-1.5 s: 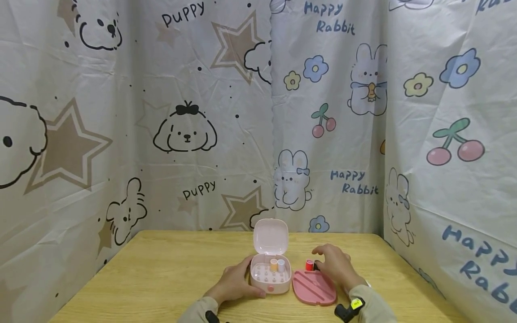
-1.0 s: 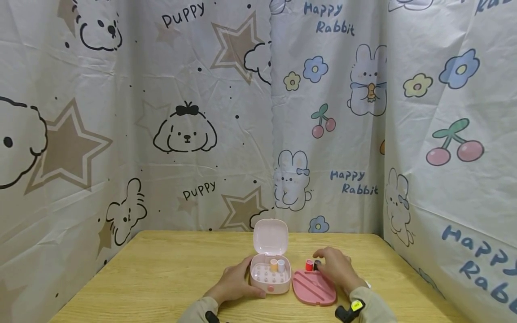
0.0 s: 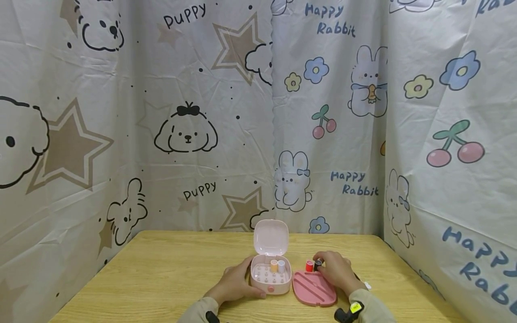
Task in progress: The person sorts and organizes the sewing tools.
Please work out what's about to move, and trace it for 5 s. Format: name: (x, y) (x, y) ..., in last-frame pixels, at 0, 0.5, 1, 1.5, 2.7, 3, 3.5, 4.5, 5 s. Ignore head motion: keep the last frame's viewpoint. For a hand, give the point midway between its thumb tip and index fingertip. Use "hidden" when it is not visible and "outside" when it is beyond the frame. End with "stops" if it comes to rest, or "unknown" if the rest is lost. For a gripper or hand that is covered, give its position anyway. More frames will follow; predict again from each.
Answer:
black thread spool: (317, 266) (318, 264) (319, 261) (317, 259) (297, 254) (291, 254) (281, 256) (270, 258) (265, 260)
right hand: (314, 262) (314, 260) (315, 257) (313, 255) (292, 251) (287, 252) (278, 253) (267, 255) (263, 256)

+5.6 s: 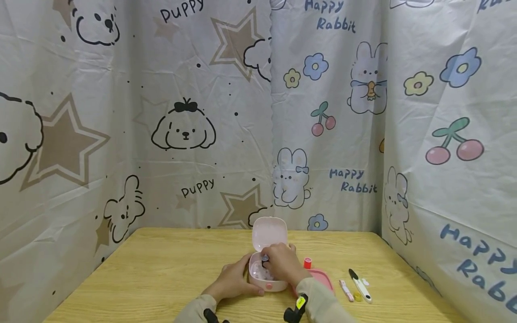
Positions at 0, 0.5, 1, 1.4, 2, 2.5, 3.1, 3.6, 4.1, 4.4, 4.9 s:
right hand: (263, 257) (262, 258) (262, 258) (262, 257) (263, 256) (272, 250) (284, 246) (293, 246) (299, 251) (302, 254) (303, 258)

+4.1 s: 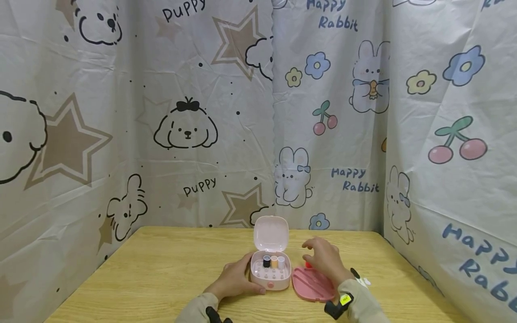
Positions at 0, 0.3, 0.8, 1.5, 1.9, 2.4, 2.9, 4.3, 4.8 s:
red thread spool: (309, 265) (309, 265) (308, 262) (308, 261) (308, 260) (308, 260) (307, 259) (296, 248) (284, 246)
right hand: (301, 250) (304, 253) (304, 257) (304, 257) (305, 256) (304, 255) (304, 255) (290, 246) (280, 244)

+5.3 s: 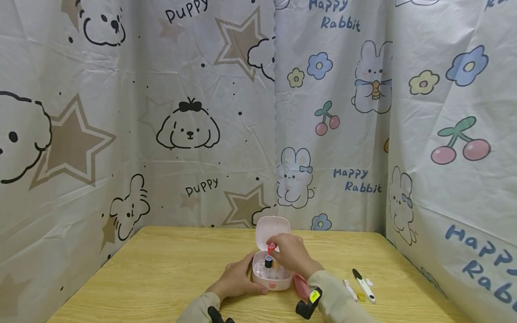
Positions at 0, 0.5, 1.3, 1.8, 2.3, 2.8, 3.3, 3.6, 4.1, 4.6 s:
red thread spool: (271, 249) (267, 251) (261, 255) (260, 257) (260, 259) stops
right hand: (267, 246) (264, 248) (258, 252) (259, 253) (258, 254) (260, 257) (260, 257) (260, 256) (260, 255) (260, 251)

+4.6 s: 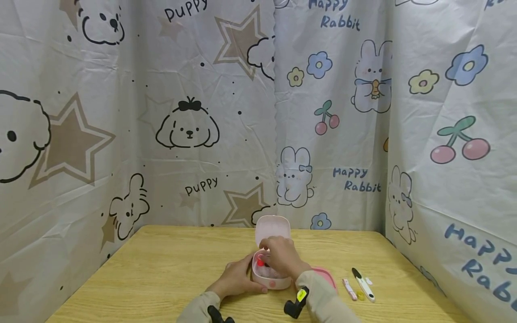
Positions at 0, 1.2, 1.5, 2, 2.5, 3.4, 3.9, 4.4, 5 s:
pink plastic insert tray: (324, 277) (324, 277) (324, 277) (324, 277) (324, 277) (305, 281) (307, 282) stops
right hand: (260, 250) (290, 245) (299, 247) (306, 263) (303, 275) (304, 278) (305, 277) (305, 276) (306, 273)

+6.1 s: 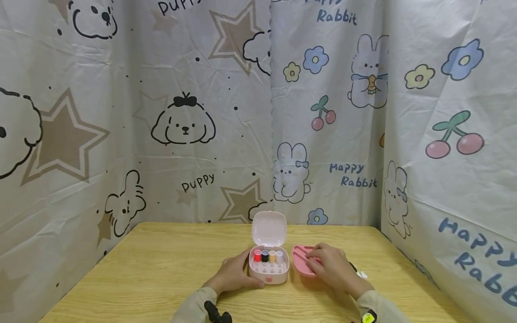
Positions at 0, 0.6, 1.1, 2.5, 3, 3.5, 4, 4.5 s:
pink plastic insert tray: (306, 260) (297, 257) (285, 256) (261, 257) stops
right hand: (303, 256) (294, 253) (284, 252) (263, 253) stops

